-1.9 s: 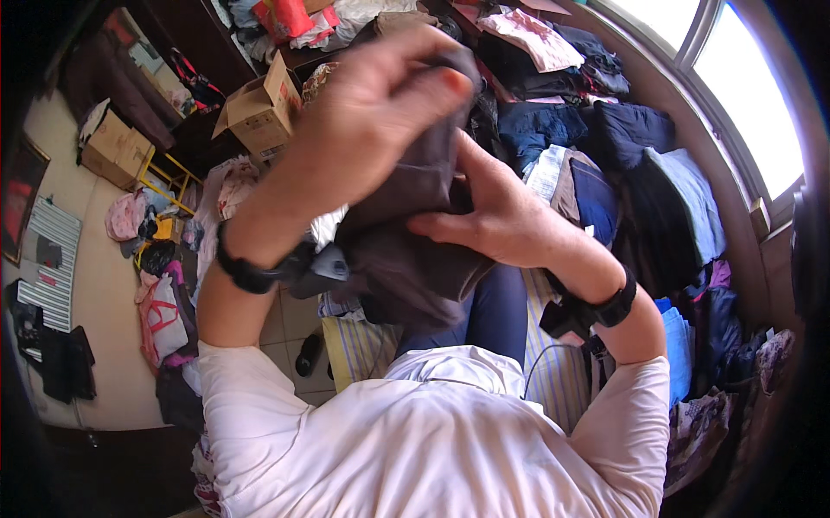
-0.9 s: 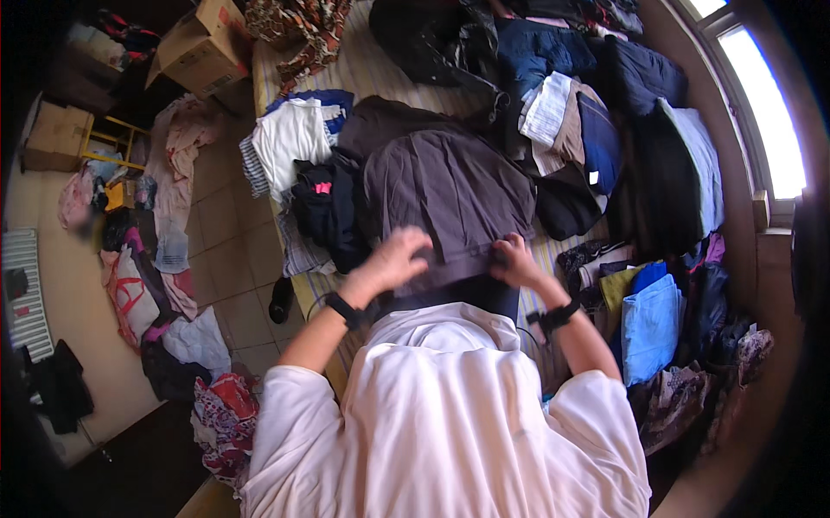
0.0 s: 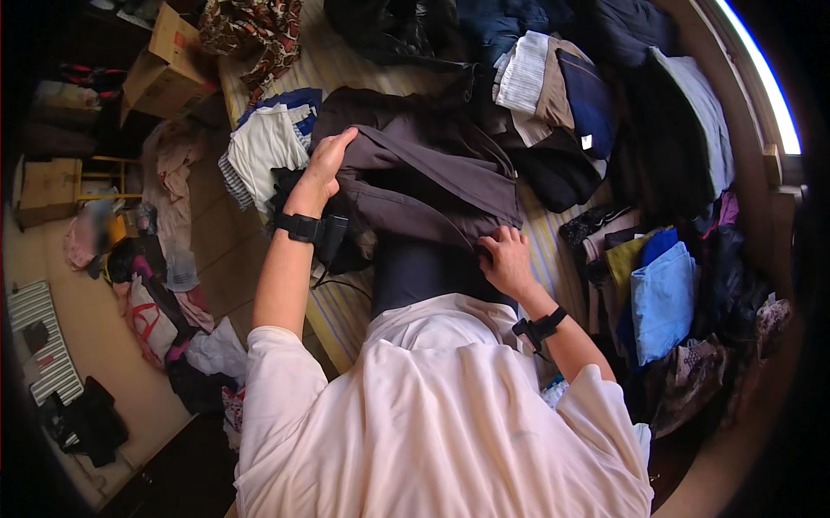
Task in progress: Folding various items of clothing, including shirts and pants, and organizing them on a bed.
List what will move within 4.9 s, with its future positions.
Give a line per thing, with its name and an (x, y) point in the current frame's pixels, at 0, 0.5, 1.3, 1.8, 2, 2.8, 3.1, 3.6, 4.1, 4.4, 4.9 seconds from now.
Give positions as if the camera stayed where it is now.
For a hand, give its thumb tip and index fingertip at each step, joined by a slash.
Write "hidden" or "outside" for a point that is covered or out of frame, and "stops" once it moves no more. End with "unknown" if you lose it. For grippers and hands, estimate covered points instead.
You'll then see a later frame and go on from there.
dark brown T-shirt: (421, 175) (437, 216) (467, 199) (503, 247) (494, 242) (458, 200) (511, 192) (524, 172) (469, 219) (416, 199) (390, 53)
left hand: (354, 128)/(367, 138) (388, 343)/(408, 343) (473, 217)/(465, 197) (442, 299)/(441, 291) (400, 213)/(392, 219) (310, 132)/(301, 131) (473, 228)/(493, 213) (410, 193)/(423, 171) (344, 268)/(367, 232) (203, 183)/(229, 155) (139, 102)/(132, 72)
right hand: (488, 257)/(481, 237) (426, 164)/(421, 143) (483, 97)/(498, 74) (558, 107)/(602, 88) (480, 167)/(466, 152) (551, 237)/(555, 203) (551, 192)/(555, 149) (637, 230)/(658, 184) (629, 139)/(601, 126) (576, 172)/(560, 162) (737, 120)/(719, 94)

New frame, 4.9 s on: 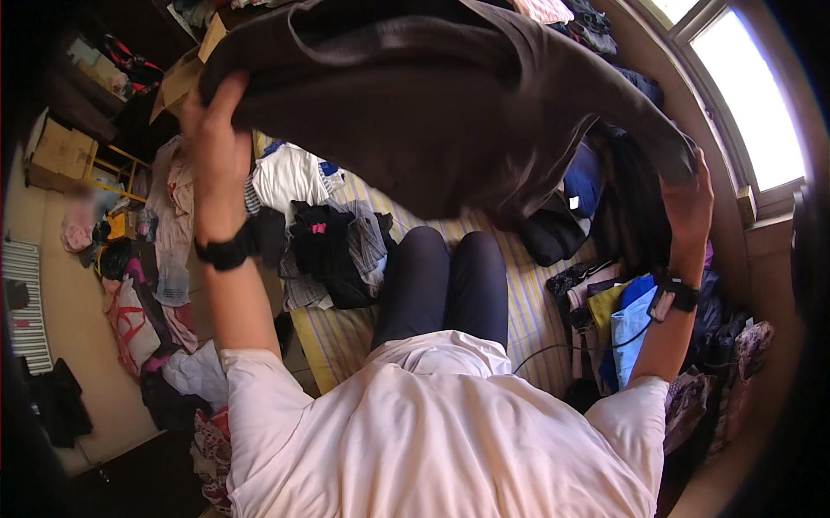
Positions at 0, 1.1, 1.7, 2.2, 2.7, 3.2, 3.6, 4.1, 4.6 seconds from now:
dark brown T-shirt: (434, 110) (448, 264) (450, 261) (454, 258) (455, 260) (428, 266) (435, 271) (448, 271) (451, 266)
left hand: (246, 84)/(239, 57) (381, 316)/(371, 313) (363, 294)/(356, 300) (394, 295)/(398, 294) (405, 280)/(407, 274) (306, 275)/(320, 266) (284, 311)/(281, 305) (394, 348)/(395, 339) (392, 323)/(391, 317)
right hand: (699, 165)/(684, 147) (440, 347)/(439, 341) (412, 336)/(413, 314) (414, 328)/(407, 320) (424, 305)/(408, 315) (426, 344)/(437, 349) (454, 367)/(447, 359) (512, 343)/(513, 327) (530, 305)/(536, 299)

